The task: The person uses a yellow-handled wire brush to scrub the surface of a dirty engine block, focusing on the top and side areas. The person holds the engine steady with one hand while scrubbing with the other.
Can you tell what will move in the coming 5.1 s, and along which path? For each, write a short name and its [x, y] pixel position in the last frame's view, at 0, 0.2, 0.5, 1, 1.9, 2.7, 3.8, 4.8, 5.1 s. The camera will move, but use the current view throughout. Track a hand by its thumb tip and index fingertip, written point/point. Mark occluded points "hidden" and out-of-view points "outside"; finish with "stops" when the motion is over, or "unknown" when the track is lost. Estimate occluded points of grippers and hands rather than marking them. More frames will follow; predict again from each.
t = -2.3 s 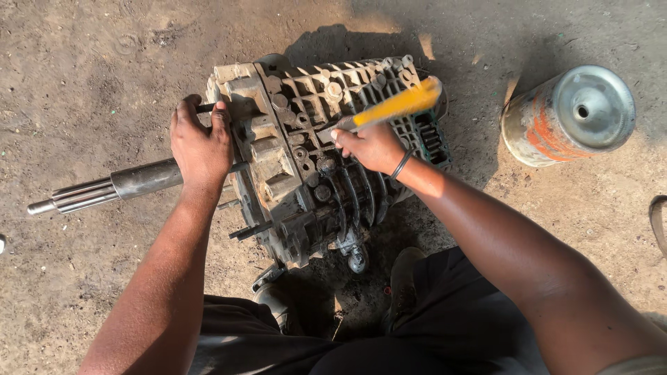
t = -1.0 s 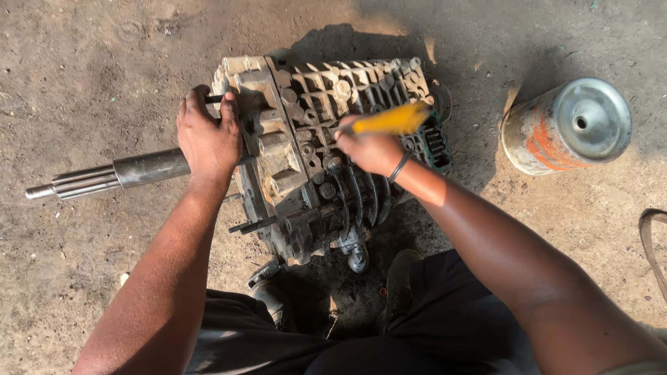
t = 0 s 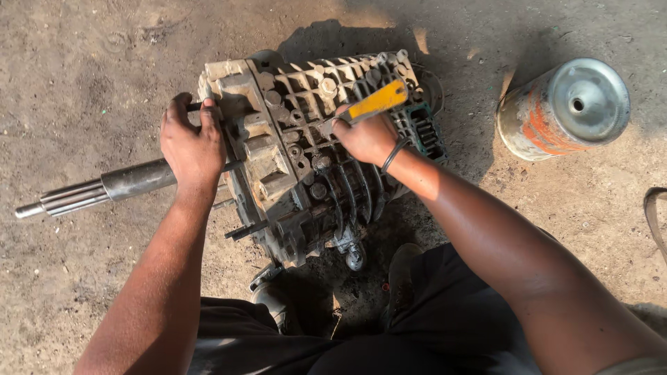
yellow-handled metal blade: [367, 107] [366, 100] [350, 119] [367, 104] [369, 97] [362, 93] [371, 97] [354, 116] [356, 113]
left hand: [208, 102]/[187, 98] [206, 102]/[186, 98] [206, 103]/[185, 99] [203, 105]/[185, 101] [207, 105]/[188, 101] [210, 106]/[191, 103] [218, 111]/[191, 103] [187, 127]/[181, 119] [185, 125]/[179, 118]
right hand: [332, 125]/[335, 128] [322, 125]/[326, 135] [322, 130]/[323, 128] [324, 125]/[325, 130] [322, 127]/[325, 135] [320, 132]/[329, 137] [329, 130]/[339, 137] [327, 141]/[330, 143] [327, 138]/[337, 147]

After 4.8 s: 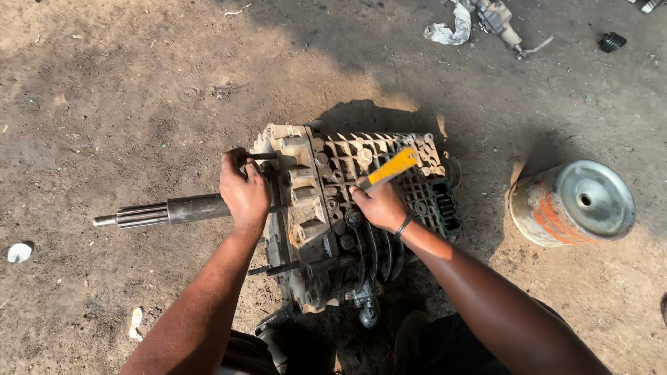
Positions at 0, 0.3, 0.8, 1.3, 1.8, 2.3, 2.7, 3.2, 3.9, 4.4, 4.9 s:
yellow-handled metal blade: [386, 171] [387, 168] [397, 160] [395, 158] [400, 151] [405, 151] [405, 152] [409, 150] [405, 159] [409, 150] [403, 149]
left hand: [246, 160]/[242, 153] [245, 158]/[240, 152] [238, 161]/[237, 153] [234, 159]/[234, 152] [233, 161]/[235, 148] [234, 155]/[236, 150] stops
right hand: [358, 189]/[360, 191] [358, 187]/[366, 196] [356, 183]/[360, 193] [359, 181]/[363, 187] [358, 180]/[360, 186] [364, 178]/[365, 184] [362, 178]/[364, 187] stops

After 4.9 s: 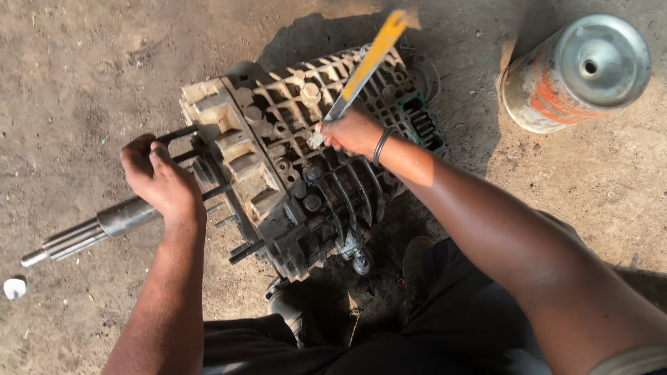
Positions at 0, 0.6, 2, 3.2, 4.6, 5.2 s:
yellow-handled metal blade: [359, 79] [363, 76] [333, 105] [351, 75] [353, 76] [327, 129]
right hand: [315, 129]/[325, 141] [318, 129]/[329, 141] [305, 143]/[313, 142] [310, 128]/[321, 132] [309, 129]/[323, 136] [306, 137]/[315, 136]

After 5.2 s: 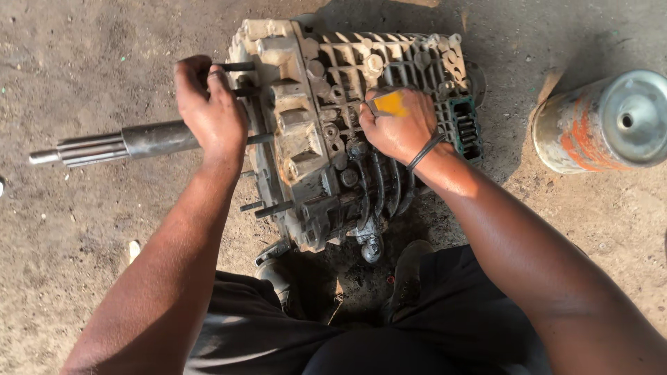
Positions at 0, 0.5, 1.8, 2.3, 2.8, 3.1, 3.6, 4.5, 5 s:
yellow-handled metal blade: [387, 104] [422, 64] [453, 49] [437, 53] [456, 56] [455, 59] [449, 50] [429, 106] [465, 49]
right hand: [364, 107]/[371, 108] [366, 106]/[374, 116] [383, 93]/[392, 100] [385, 101]/[398, 113] [386, 96]/[385, 108] [382, 93]/[384, 105] [380, 95]/[387, 105] [376, 105]/[384, 107] [387, 94]/[389, 102]

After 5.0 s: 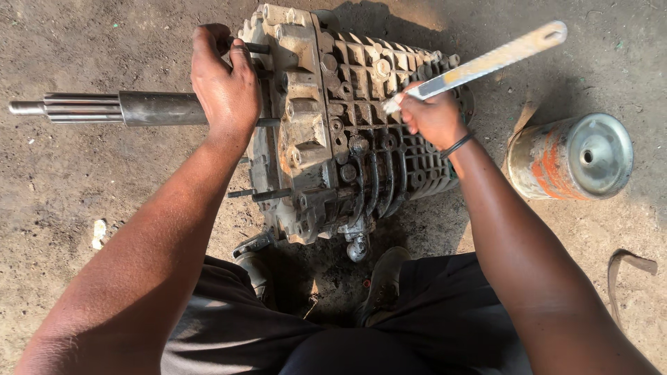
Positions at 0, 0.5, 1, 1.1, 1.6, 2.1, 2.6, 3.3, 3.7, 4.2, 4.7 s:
yellow-handled metal blade: [471, 69] [444, 94] [446, 73] [453, 73] [442, 81] [456, 77] [478, 72] [459, 83] [397, 84] [375, 92] [397, 73]
left hand: [232, 41]/[226, 33] [231, 40]/[227, 32] [232, 38]/[227, 31] [231, 39]/[226, 31] [230, 38]/[225, 31] [228, 38]/[225, 30] [230, 42]/[225, 35] [358, 118]/[353, 109] [319, 95]/[316, 97] [300, 73]/[295, 79] [267, 50]/[243, 30]
right hand: [394, 100]/[394, 108] [388, 100]/[394, 104] [385, 106]/[391, 114] [386, 105]/[393, 113] [385, 107]/[395, 115] [378, 106]/[381, 116] [420, 71]/[405, 89] [375, 105]/[369, 116] [356, 121]/[366, 127] [407, 103]/[400, 77] [408, 98]/[419, 68]

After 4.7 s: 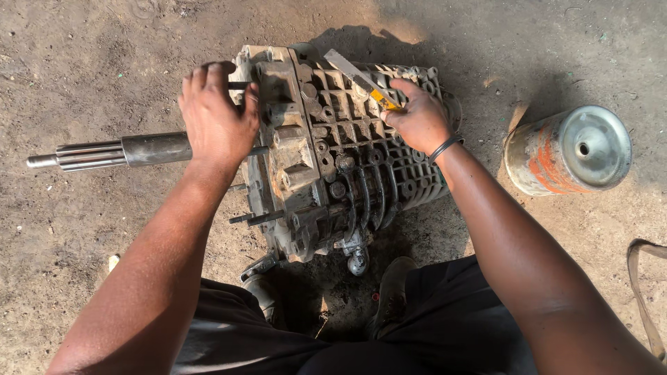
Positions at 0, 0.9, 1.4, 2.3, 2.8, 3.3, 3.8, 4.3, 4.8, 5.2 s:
yellow-handled metal blade: [373, 91] [386, 108] [378, 98] [384, 94] [389, 130] [409, 99] [396, 111] [375, 109] [417, 96] [407, 88]
left hand: [248, 87]/[225, 72] [254, 90]/[227, 70] [254, 88]/[227, 69] [253, 92]/[224, 69] [305, 131]/[311, 116] [334, 153]/[335, 146] [257, 88]/[221, 64] [260, 88]/[229, 74] stops
right hand: [386, 113]/[394, 84] [395, 126]/[395, 111] [391, 115]/[391, 97] [394, 121]/[390, 97] [435, 113]/[392, 111] [357, 131]/[347, 130] [365, 120]/[363, 117] [358, 121]/[359, 118] [369, 113]/[367, 113] [363, 117]/[370, 118]

